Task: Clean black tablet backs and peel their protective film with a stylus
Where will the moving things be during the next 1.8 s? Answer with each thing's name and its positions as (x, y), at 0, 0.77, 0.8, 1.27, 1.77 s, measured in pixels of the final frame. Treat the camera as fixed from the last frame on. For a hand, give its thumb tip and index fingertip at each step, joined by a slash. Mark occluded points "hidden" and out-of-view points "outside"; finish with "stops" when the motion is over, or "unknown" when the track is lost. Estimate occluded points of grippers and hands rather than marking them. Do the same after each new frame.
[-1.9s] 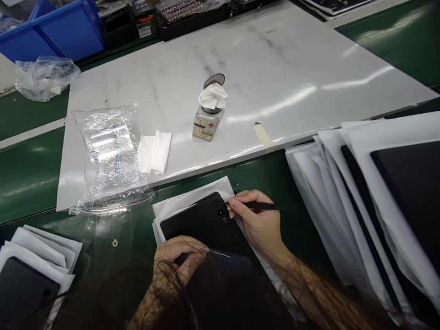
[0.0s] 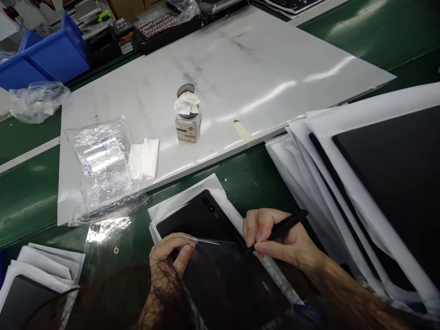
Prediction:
black tweezer-like stylus: (278, 230) (249, 202) (249, 202) (250, 203) (244, 232)
left hand: (191, 242)/(195, 246) (200, 248)/(205, 249) stops
right hand: (249, 239)/(259, 241) (220, 204)/(232, 204) (220, 204)/(232, 204) (224, 200)/(232, 204) (223, 211)/(208, 211)

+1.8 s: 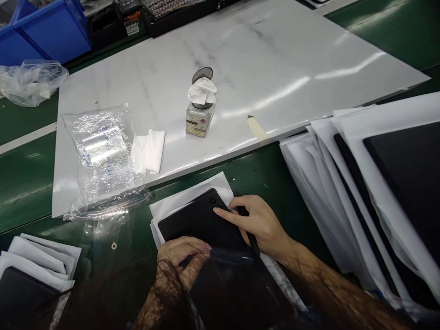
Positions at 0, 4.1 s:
black tweezer-like stylus: (250, 235) (428, 22)
left hand: (205, 249)/(210, 251) (207, 259)/(205, 242)
right hand: (228, 211)/(212, 210) (360, 34)/(335, 39)

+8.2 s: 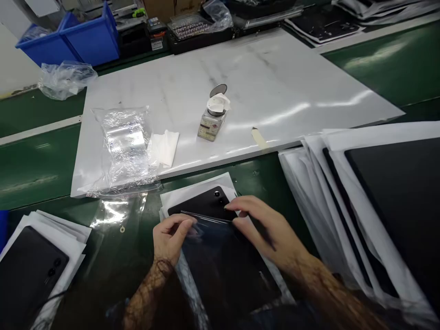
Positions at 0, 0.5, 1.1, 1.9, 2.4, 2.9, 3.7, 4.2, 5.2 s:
black tweezer-like stylus: (260, 229) (243, 238) (251, 218) (262, 194) (255, 190) (255, 191) (253, 215) (253, 219) (260, 198)
clear plastic film sheet: (210, 246) (208, 248) (215, 254) (218, 254) stops
left hand: (190, 220)/(193, 223) (202, 229)/(206, 225) (207, 233)/(210, 236) stops
right hand: (229, 217)/(221, 210) (222, 225)/(214, 224) (219, 221)/(233, 226) (231, 196)/(246, 199) (230, 187)/(242, 193) (229, 188)/(241, 194) (227, 222)/(237, 225) (228, 228)/(238, 229) (232, 196)/(244, 201)

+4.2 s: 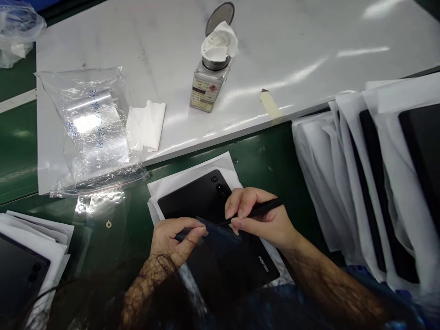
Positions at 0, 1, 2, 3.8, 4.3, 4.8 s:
black tweezer-like stylus: (258, 211) (267, 181) (243, 202) hidden (223, 56) (239, 194)
clear plastic film sheet: (217, 249) (216, 248) (216, 248) hidden (225, 255) (223, 251)
crumpled white wipe: (219, 42) (219, 42) (219, 42) (219, 42) (210, 48) (213, 176)
black tablet on white sleeve: (217, 237) (217, 237) (217, 237) outside outside outside
right hand: (226, 222)/(239, 222) (231, 181)/(246, 185) (234, 185)/(209, 182) unknown

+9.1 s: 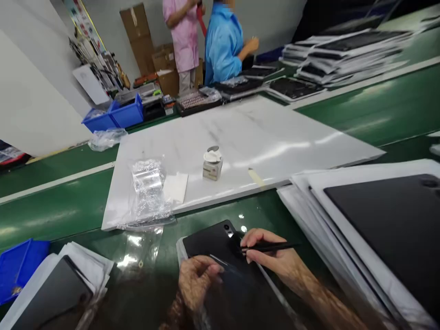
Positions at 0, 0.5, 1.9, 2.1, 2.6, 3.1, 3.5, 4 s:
black tweezer-like stylus: (269, 247) (260, 255) (257, 232) (258, 232) (266, 251) (272, 260) (263, 237) (263, 239)
clear plastic film sheet: (227, 284) (229, 291) (231, 293) stops
left hand: (215, 259)/(217, 264) (218, 269)/(221, 272) stops
right hand: (244, 249)/(245, 250) (238, 262)/(245, 265) (228, 225)/(239, 232) (228, 226)/(238, 232) (248, 262)/(255, 264) (251, 276)/(261, 277) (234, 232)/(247, 239) (233, 232)/(245, 241)

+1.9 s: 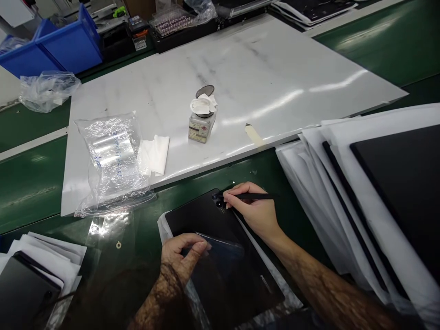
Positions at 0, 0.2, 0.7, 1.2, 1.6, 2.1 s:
black tweezer-like stylus: (250, 196) (251, 197) (261, 219) (268, 229) (257, 202) (256, 204)
right hand: (217, 193)/(229, 197) (217, 193)/(228, 198) (240, 235)/(246, 232) (243, 249)/(252, 244) (224, 200)/(237, 204) (223, 199)/(235, 206)

